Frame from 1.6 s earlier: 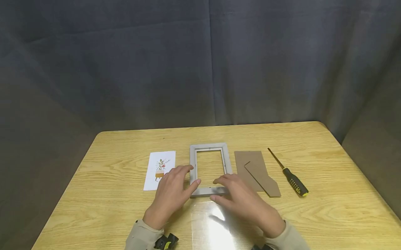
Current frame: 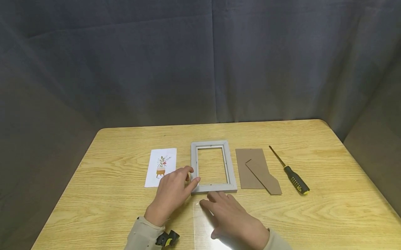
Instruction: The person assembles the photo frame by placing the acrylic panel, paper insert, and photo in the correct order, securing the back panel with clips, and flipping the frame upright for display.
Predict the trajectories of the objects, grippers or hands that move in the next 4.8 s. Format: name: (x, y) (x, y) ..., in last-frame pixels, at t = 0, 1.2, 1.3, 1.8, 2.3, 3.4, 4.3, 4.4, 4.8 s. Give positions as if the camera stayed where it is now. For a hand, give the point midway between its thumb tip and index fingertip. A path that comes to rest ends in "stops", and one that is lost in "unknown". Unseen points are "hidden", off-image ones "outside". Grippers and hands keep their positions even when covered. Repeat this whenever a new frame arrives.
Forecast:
clear acrylic panel: (213, 226) (217, 230) (218, 229) (218, 229) (221, 222) (229, 198) (235, 183) (235, 182) (233, 175)
right hand: (208, 217) (214, 220) (214, 220) (213, 218) (210, 196) (227, 171) (234, 160) (234, 159) (233, 152)

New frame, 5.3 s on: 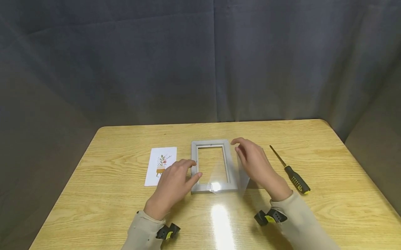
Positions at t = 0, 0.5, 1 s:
clear acrylic panel: (232, 167) (229, 161) (224, 156)
right hand: (232, 144) (231, 139) (227, 132)

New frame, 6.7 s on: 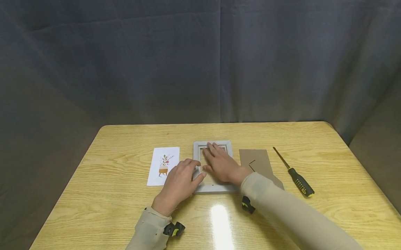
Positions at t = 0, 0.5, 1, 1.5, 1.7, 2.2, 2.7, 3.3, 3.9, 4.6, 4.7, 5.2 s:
right hand: (204, 155) (204, 156) (204, 157) (204, 157) (203, 157) (203, 157) (204, 156) (207, 154) (213, 154) (219, 156) (219, 157) (220, 162)

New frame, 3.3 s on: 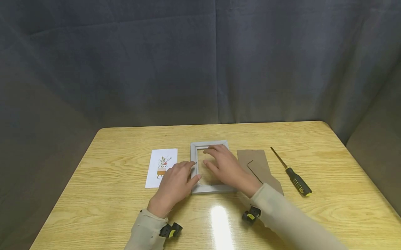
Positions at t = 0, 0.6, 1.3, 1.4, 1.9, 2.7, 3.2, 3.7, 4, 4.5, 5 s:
left hand: (199, 167) (201, 165) (204, 166) (204, 166) (201, 165) (190, 164) (181, 165) (177, 167) (177, 169) (174, 170) (169, 163)
right hand: (205, 155) (211, 154) (217, 157) (217, 157) (218, 163) (217, 167) stops

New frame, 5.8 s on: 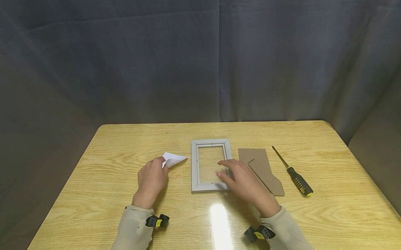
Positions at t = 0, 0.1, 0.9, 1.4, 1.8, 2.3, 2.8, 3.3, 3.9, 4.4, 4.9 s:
white paper with flower print: (169, 163) (169, 161) (172, 156) (177, 150) (182, 146) (197, 154) (199, 161) (200, 162) (205, 162) (207, 163) (209, 163)
left hand: (170, 162) (170, 159) (167, 151) (170, 151) (176, 150) (192, 157) (192, 156) (193, 156) (193, 161) (197, 164) (201, 167)

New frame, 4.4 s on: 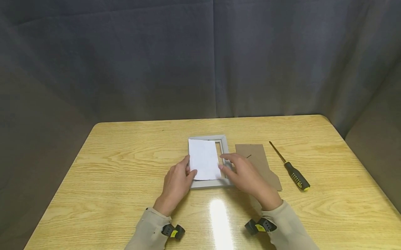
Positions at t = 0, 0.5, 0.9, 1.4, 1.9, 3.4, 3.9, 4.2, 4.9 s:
left hand: (194, 161) (198, 164) (203, 167) (205, 171) (206, 170) (204, 165) (206, 166) (208, 166) (212, 170)

